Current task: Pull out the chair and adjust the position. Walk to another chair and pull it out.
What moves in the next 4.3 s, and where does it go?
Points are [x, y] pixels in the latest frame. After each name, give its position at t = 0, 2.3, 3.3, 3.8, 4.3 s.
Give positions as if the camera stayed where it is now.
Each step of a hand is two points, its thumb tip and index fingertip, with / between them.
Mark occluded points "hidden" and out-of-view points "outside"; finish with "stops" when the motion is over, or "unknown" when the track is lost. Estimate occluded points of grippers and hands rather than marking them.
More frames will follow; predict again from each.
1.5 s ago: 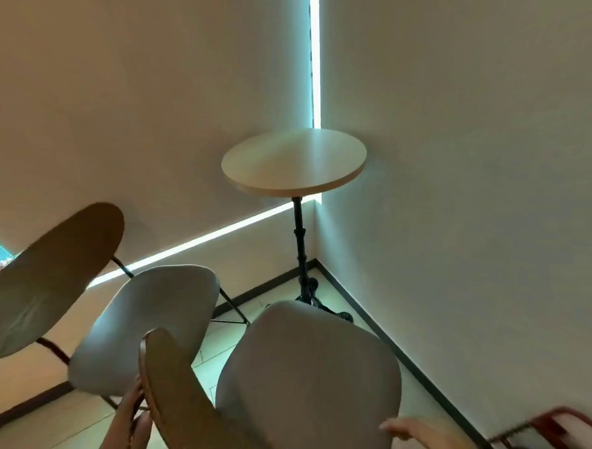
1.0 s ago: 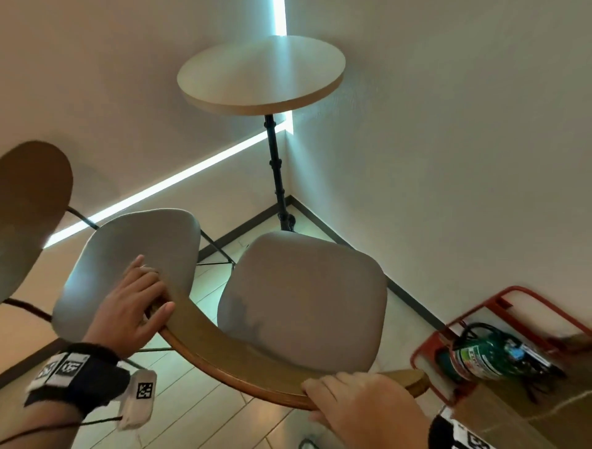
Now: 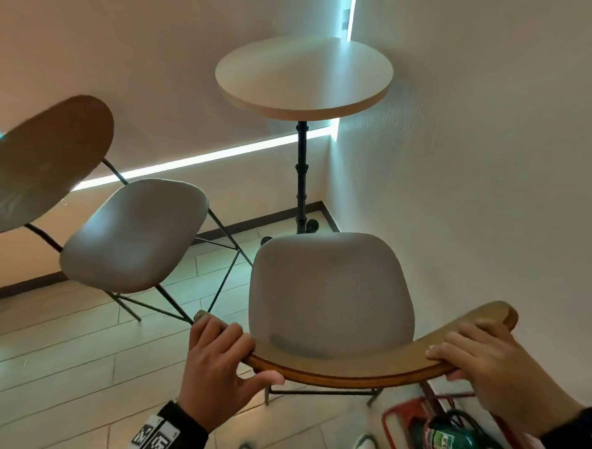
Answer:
bar chair with grey seat and wooden backrest: [330, 305] [350, 251] stops

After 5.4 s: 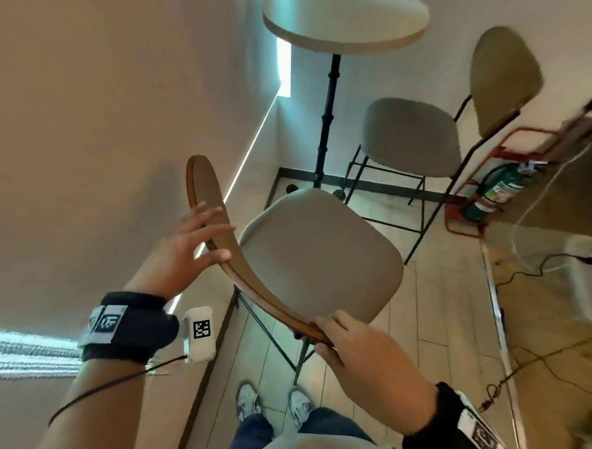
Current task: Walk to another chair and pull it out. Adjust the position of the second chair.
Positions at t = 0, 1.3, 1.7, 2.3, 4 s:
bar chair with grey seat and wooden backrest: [314, 259] [306, 217] [308, 206] [311, 191] [299, 189]
left hand: [229, 256]/[234, 231] [247, 224]/[243, 225] [245, 201]/[249, 199] [259, 180]/[256, 178] [242, 174]/[234, 178]
right hand: [314, 338]/[306, 318] [402, 235]/[386, 233] [397, 213]/[385, 211] [397, 191]/[389, 189] [380, 189]/[367, 185]

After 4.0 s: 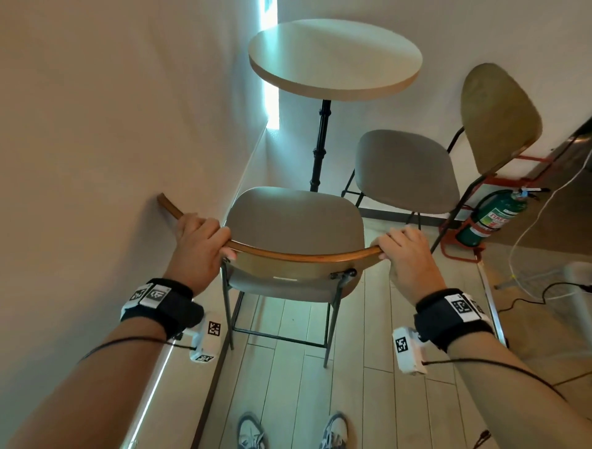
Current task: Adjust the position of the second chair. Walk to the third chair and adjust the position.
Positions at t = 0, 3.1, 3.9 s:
bar chair with grey seat and wooden backrest: [294, 236] [404, 160] [404, 160]

